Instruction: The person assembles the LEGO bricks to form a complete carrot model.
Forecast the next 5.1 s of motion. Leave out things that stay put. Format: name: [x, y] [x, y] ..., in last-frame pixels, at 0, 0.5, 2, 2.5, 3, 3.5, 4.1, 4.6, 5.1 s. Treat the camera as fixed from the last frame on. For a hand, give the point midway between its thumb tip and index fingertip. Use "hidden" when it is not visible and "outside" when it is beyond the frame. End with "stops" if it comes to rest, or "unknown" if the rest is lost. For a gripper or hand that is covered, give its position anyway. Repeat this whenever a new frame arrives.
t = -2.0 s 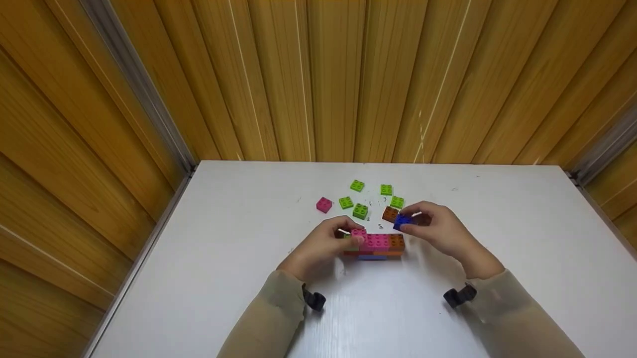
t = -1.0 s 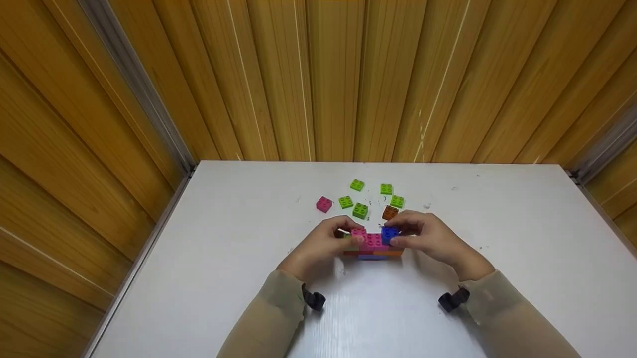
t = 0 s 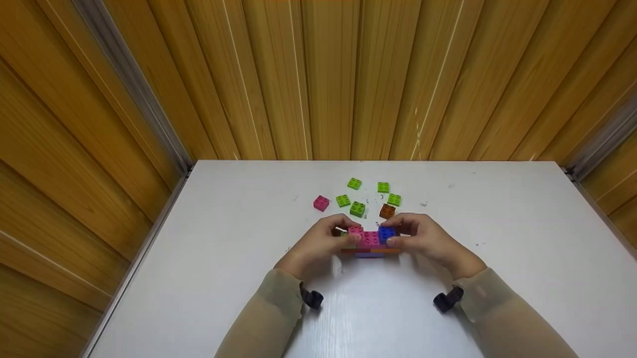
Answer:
pink square LEGO brick: [321, 203] [321, 203] [321, 203] [321, 203] [321, 203] [322, 203] [322, 203] [325, 201] [346, 202]
left hand: [366, 237] [365, 237] [366, 236] [341, 217] [324, 202] [327, 205] [326, 207] [331, 204] [349, 203]

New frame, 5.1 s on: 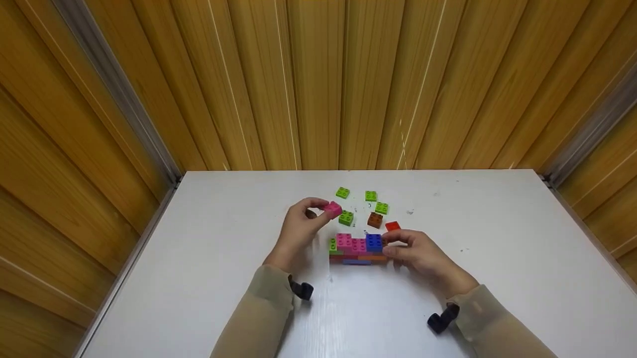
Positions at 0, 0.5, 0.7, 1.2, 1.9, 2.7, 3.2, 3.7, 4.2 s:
pink square LEGO brick: [333, 210] [349, 220] [353, 226] [360, 238] stops
left hand: [337, 212] [353, 222] [357, 227] [364, 238] [367, 240] stops

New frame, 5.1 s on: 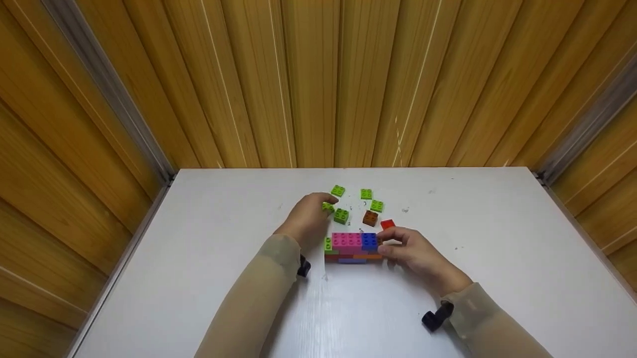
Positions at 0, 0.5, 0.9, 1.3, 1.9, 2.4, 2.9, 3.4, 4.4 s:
lime green square LEGO brick: [341, 216] [342, 218] [340, 220] [333, 216] [335, 218] [342, 226] [346, 236] stops

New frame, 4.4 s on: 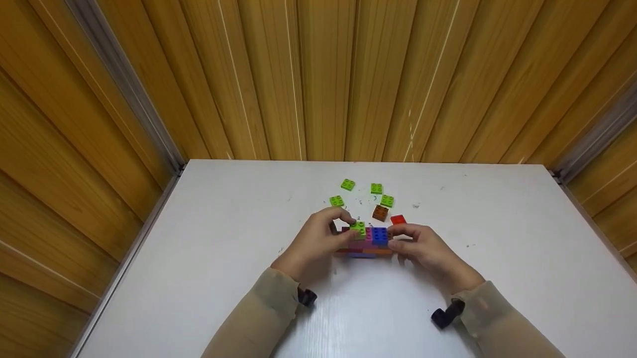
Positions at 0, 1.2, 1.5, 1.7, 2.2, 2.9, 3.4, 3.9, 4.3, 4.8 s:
right hand: [391, 243] [391, 243] [391, 243] [391, 243] [392, 242] [401, 209] [390, 211] stops

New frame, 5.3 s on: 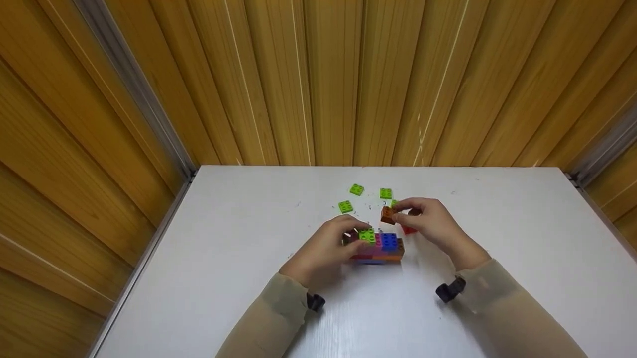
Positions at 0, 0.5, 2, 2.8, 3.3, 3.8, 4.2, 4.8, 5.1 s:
brown square LEGO brick: [388, 215] [386, 221] [381, 235] stops
right hand: [397, 217] [395, 223] [386, 234] [386, 235] [387, 235] stops

